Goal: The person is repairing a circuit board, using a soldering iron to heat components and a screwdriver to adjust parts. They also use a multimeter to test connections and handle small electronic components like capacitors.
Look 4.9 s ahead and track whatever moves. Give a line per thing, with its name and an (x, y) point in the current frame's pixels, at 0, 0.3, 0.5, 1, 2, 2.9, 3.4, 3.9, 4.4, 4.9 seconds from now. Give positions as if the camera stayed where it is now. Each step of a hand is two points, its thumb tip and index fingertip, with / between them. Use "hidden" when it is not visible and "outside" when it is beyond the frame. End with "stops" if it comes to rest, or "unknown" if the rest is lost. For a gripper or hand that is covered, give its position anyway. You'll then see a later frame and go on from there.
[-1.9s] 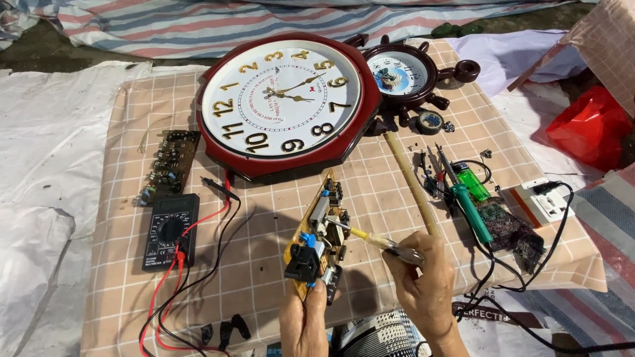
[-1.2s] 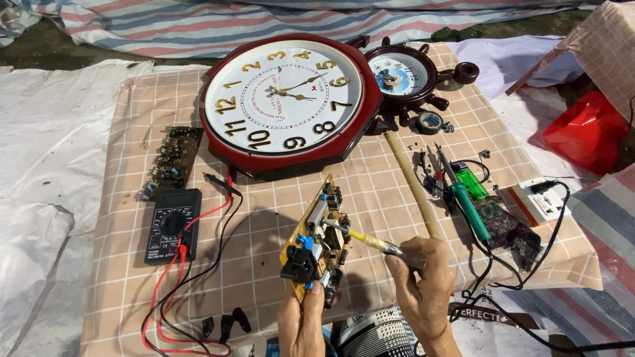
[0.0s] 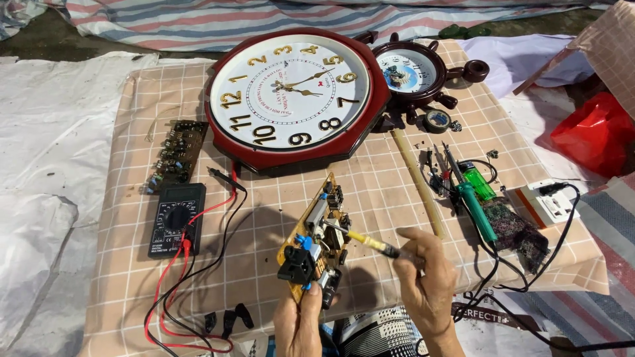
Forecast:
yellow power supply circuit board: (316, 240) (316, 240) (318, 239) (318, 234) (298, 240) (297, 241) (309, 234) (317, 230) (319, 226) (322, 225)
yellow screwdriver with clear handle: (375, 244) (376, 242) (382, 244) (377, 241) (380, 237) (353, 241) (368, 239) (381, 242) (381, 238) (384, 237)
left hand: (314, 292)/(323, 287) (316, 292)/(323, 277) (316, 293)/(322, 275) (313, 284)/(321, 276) (286, 269)/(285, 257) (291, 267)/(291, 268) (311, 265)/(317, 265) (326, 267)/(308, 238) (328, 260)/(312, 236) (331, 260)/(315, 234)
right hand: (397, 253)/(403, 229) (395, 251)/(400, 247) (387, 259)/(411, 239) (387, 253)/(401, 244) (412, 249)/(403, 235) (373, 255)/(375, 237) (395, 249)/(400, 246) (408, 259)/(422, 239) (409, 258)/(415, 243) (416, 259)/(423, 243)

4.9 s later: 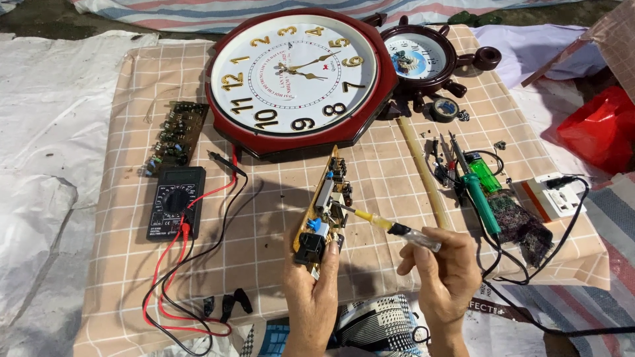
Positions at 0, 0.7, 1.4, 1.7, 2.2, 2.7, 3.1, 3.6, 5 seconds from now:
right hand: (420, 248)/(428, 232) (415, 242)/(421, 233) (420, 242)/(432, 229) (407, 246)/(419, 232) (408, 249)/(420, 232) (411, 242)/(425, 237) (411, 242)/(405, 233) (411, 232)/(418, 214) (413, 242)/(417, 223)

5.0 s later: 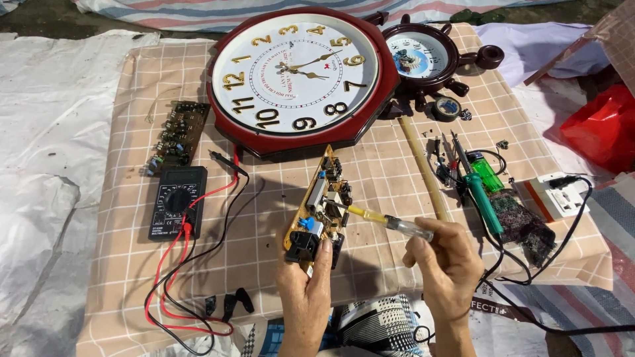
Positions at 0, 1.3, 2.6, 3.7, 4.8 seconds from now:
yellow power supply circuit board: (317, 211) (318, 213) (298, 219) (296, 209) (307, 214)
yellow screwdriver with clear handle: (382, 219) (378, 221) (399, 219) (399, 248) (384, 281)
left hand: (327, 245)/(315, 224) (327, 249)/(317, 225) (279, 248)/(276, 247) (280, 254)/(276, 248) (303, 275)/(299, 248)
right hand: (415, 241)/(419, 222) (415, 232)/(417, 235) (439, 231)/(431, 232) (435, 265)/(427, 248) (419, 305)/(410, 283)

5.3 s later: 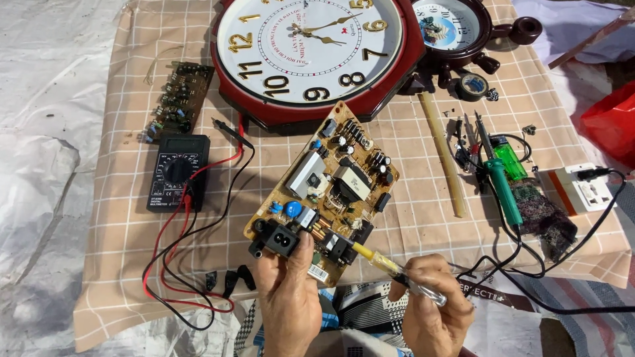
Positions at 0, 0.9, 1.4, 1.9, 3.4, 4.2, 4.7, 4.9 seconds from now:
yellow screwdriver with clear handle: (391, 267) (392, 220) (390, 216) (394, 217) (395, 207) stops
left hand: (302, 252)/(300, 242) (315, 245)/(310, 229) (318, 244)/(310, 224) (320, 244)/(313, 226) (323, 245)/(319, 223) (318, 244)/(313, 224) (318, 245)/(313, 228) (320, 246)/(316, 231)
right hand: (421, 293)/(416, 276) (419, 243)/(428, 225) (419, 229)/(428, 214) (417, 235)/(435, 219) (438, 230)/(453, 222) (425, 234)/(438, 217) (426, 233)/(441, 212) (430, 225)/(454, 204)

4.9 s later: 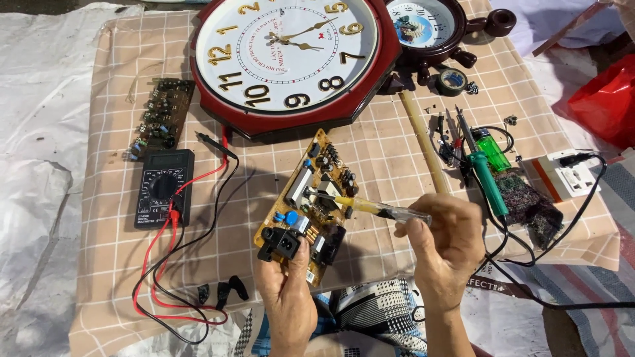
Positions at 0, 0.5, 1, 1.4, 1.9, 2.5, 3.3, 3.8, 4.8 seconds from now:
yellow power supply circuit board: (309, 208) (308, 205) (310, 206) (308, 212) (308, 212) (292, 207) (270, 215) (269, 221) (267, 224)
yellow screwdriver with clear handle: (373, 208) (372, 208) (394, 196) (386, 174) (371, 178) stops
green-handled soldering iron: (477, 160) (477, 160) (477, 160) (477, 160) (487, 161) (485, 169) (455, 237) (455, 244) (445, 246)
left hand: (303, 251)/(299, 236) (302, 249)/(297, 232) (299, 245)/(298, 231) (286, 242)/(284, 228) (283, 230)/(279, 219) (259, 237)/(256, 229) (238, 261)/(228, 244) (228, 269)/(218, 247) (222, 267)/(208, 243)
right hand: (409, 224)/(431, 201) (415, 236)/(421, 208) (438, 214)/(434, 212) (403, 194)/(411, 200) (484, 200)/(503, 187) (515, 219)/(522, 200) (517, 269)/(510, 250) (521, 275)/(514, 255) (505, 278)/(507, 258)

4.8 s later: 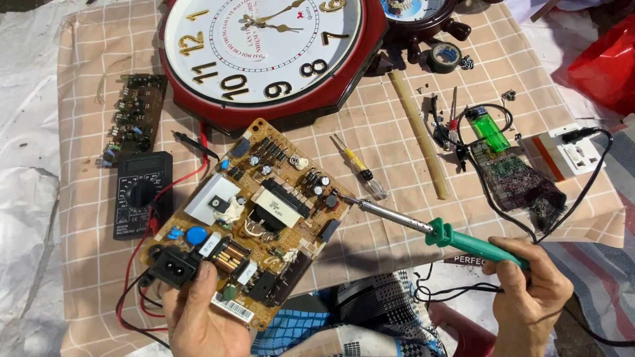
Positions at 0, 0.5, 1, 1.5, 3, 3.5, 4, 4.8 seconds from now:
yellow power supply circuit board: (250, 224) (255, 225) (254, 229) (248, 224) (253, 223) (255, 225) (256, 225) (264, 215)
green-handled soldering iron: (440, 233) (444, 230) (441, 244) (428, 242) (439, 236) (436, 234) (435, 234) (392, 226)
left hand: (204, 274)/(188, 249) (204, 271)/(193, 249) (202, 274)/(194, 249) (218, 288)/(193, 265) (224, 293)/(211, 279) (231, 295)/(218, 287) (236, 292)/(222, 286) (263, 266)/(256, 257)
right hand: (502, 263)/(504, 242) (508, 259)/(499, 241) (508, 265)/(496, 248) (495, 264)/(488, 247) (500, 264)/(496, 246) (498, 263)/(497, 245) (497, 262)/(497, 243) (438, 265)/(454, 244)

